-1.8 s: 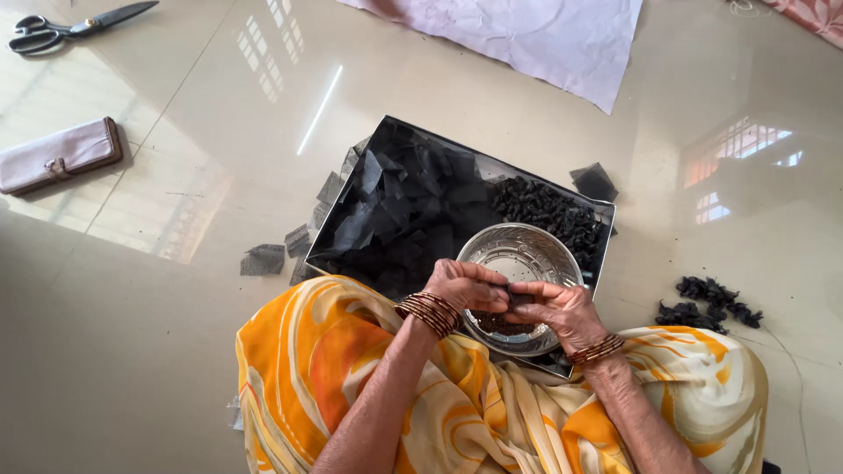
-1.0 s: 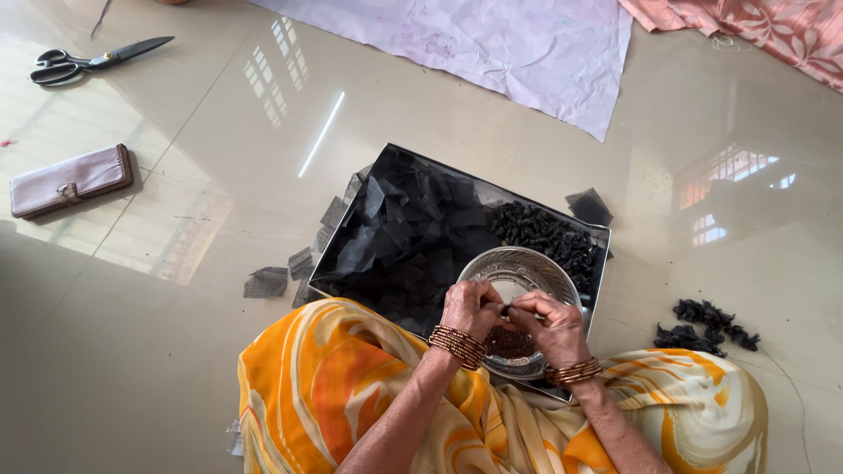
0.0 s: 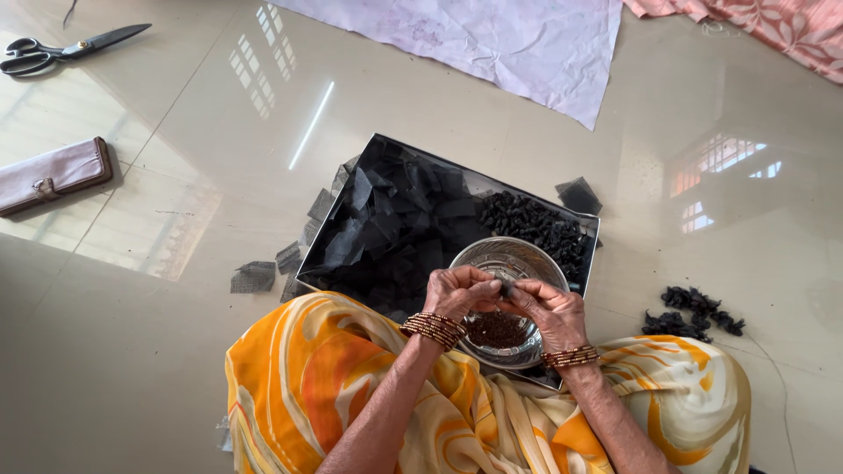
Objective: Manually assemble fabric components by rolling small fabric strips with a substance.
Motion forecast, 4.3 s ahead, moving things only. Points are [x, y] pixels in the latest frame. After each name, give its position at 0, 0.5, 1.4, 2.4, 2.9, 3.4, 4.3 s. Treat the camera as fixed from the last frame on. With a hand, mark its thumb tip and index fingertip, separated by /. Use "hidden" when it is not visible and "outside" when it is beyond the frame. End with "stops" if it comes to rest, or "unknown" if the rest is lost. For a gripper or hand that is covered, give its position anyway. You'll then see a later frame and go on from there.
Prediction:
small black mesh fabric square: [506, 288] [511, 294] [507, 301] [500, 301] [503, 296] [508, 301] [519, 310]
left hand: [495, 281]/[494, 281] [503, 291]/[499, 287] [500, 295]/[498, 294] [500, 298]/[499, 299] [503, 298]/[502, 291] [505, 303]/[502, 299] [518, 314]/[512, 309]
right hand: [515, 293]/[510, 284] [519, 294]/[513, 264] [509, 318]/[501, 289] [506, 304]/[508, 307] [516, 292]/[513, 289] [518, 302]/[510, 294] [524, 305]/[523, 301]

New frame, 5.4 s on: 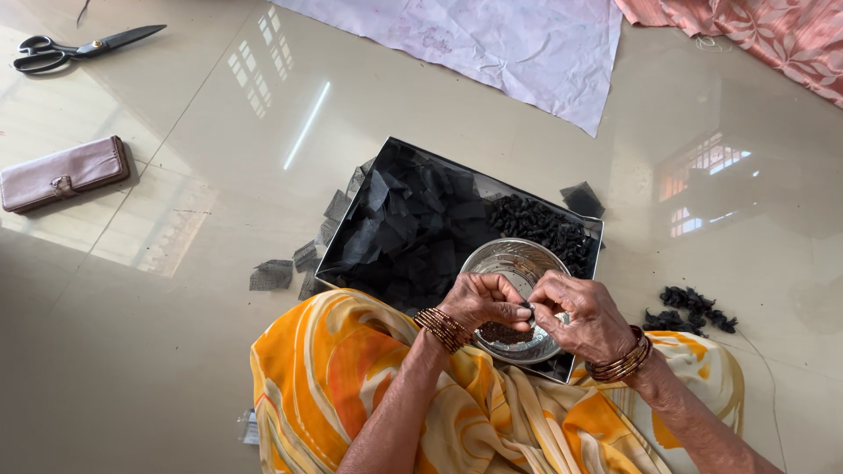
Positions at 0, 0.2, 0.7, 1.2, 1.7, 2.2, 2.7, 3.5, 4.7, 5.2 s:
small black mesh fabric square: [528, 311] [534, 308] [531, 317] [533, 314] [534, 332] [537, 325] [531, 330] [535, 336] [532, 346] [530, 338]
left hand: [520, 309]/[516, 305] [521, 308]/[519, 302] [522, 314]/[520, 310] [526, 315]/[525, 311] [523, 325]/[526, 318] [530, 331]/[531, 320] [523, 332]/[521, 328] [527, 337]/[526, 335] [523, 351]/[522, 344] [523, 334]/[519, 332]
right hand: [535, 309]/[537, 298] [542, 298]/[541, 298] [536, 327]/[540, 316] [541, 312]/[539, 315] [546, 337]/[526, 308] [550, 316]/[541, 320] [554, 346]/[536, 321] [539, 351]/[533, 312] [537, 353]/[530, 337] [542, 336]/[539, 333]

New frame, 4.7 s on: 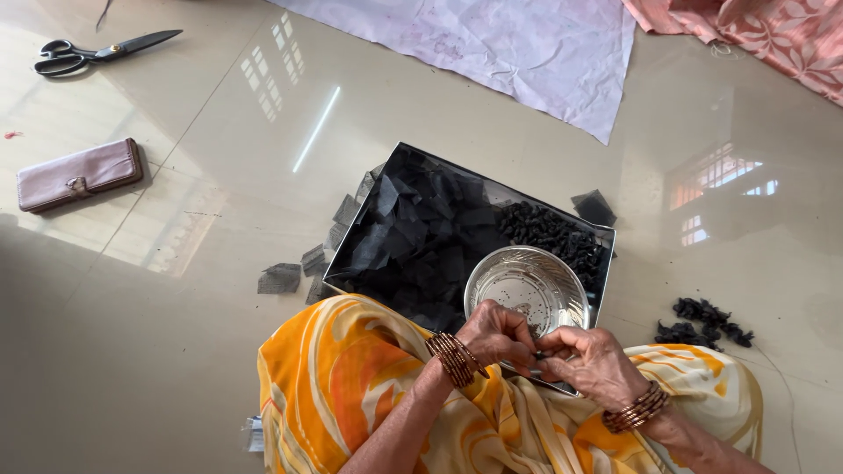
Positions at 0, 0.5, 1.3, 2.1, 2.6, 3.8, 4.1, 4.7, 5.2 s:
left hand: [529, 360]/[528, 354] [529, 343]/[525, 341] [527, 354]/[523, 352] [525, 362]/[527, 350] [517, 350]/[523, 347] [524, 346]/[524, 341] [534, 354]/[536, 348] stops
right hand: [543, 362]/[536, 346] [549, 345]/[545, 342] [533, 352]/[534, 358] [544, 381]/[547, 371] [532, 349]/[536, 355] [534, 351]/[541, 350] [541, 354]/[543, 364] [540, 354]/[551, 353] [541, 356]/[550, 361]

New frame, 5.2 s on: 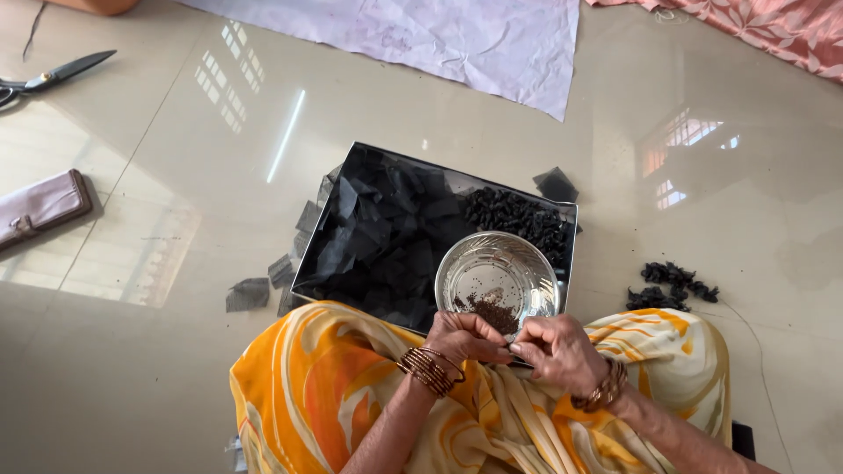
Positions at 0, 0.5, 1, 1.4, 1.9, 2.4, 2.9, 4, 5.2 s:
small black mesh fabric square: [510, 348] [514, 336] [520, 336] [526, 351] [533, 354] [532, 347] [509, 350] [505, 329] [479, 207]
left hand: [500, 348]/[496, 341] [514, 342]/[507, 335] [512, 342]/[511, 333] [518, 348]/[518, 345] [527, 359]/[522, 352] [533, 358]/[530, 349] [502, 354]/[505, 348] [496, 331]/[493, 328] [454, 308]/[439, 296]
right hand: [513, 349]/[522, 353] [523, 328]/[523, 336] [524, 335]/[533, 338] [534, 346]/[543, 350] [541, 354]/[544, 356] [541, 349]/[537, 343] [531, 360]/[510, 341] [505, 330]/[511, 322] [484, 200]/[483, 205]

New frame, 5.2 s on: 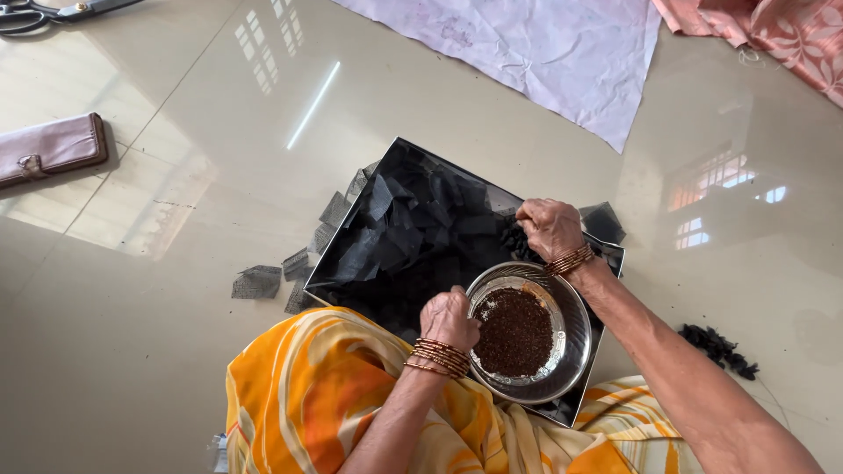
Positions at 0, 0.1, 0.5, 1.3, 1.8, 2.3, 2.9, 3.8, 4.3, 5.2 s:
steel bowl: [526, 332] [527, 330] [483, 315] [493, 329] [508, 323] stops
small black mesh fabric square: hidden hidden hidden hidden hidden hidden hidden [473, 284] [475, 297] [433, 277]
left hand: [473, 323]/[459, 307] [471, 327]/[462, 307] [429, 309]/[420, 291] [434, 316]/[433, 302] [381, 264]/[377, 267] [423, 292]/[410, 285] [411, 279]/[411, 265] [456, 269]/[464, 273] [463, 290]/[462, 275] [413, 220]/[411, 217]
right hand: [526, 214]/[524, 219] [528, 218]/[521, 220] [571, 280]/[572, 275] [562, 280]/[558, 257] [586, 305]/[577, 300] [538, 317]/[542, 299] [498, 352]/[484, 343] [509, 341]/[509, 332] stops

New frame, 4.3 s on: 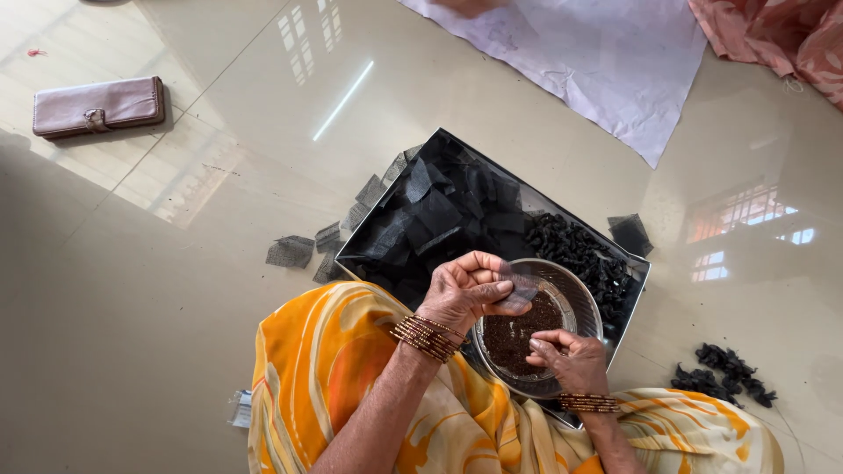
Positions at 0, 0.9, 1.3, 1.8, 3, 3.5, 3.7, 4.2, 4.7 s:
small black mesh fabric square: [516, 291] [475, 268] [458, 259] [521, 322] [529, 332] [534, 339] [532, 345] stops
left hand: [505, 283]/[505, 269] [453, 215]/[451, 212] [453, 235]/[449, 241] [518, 304]/[523, 303] [521, 316]/[525, 317] [521, 329]/[523, 326] [526, 328]/[524, 330] [525, 325]/[524, 329] [522, 333]/[526, 330]
right hand: [537, 343]/[535, 336] [541, 340]/[539, 333] [545, 341]/[544, 333] [534, 318]/[526, 309] [566, 328]/[557, 320] [553, 331]/[549, 332] [545, 337]/[541, 337] [553, 341]/[548, 337] [555, 344]/[547, 334]

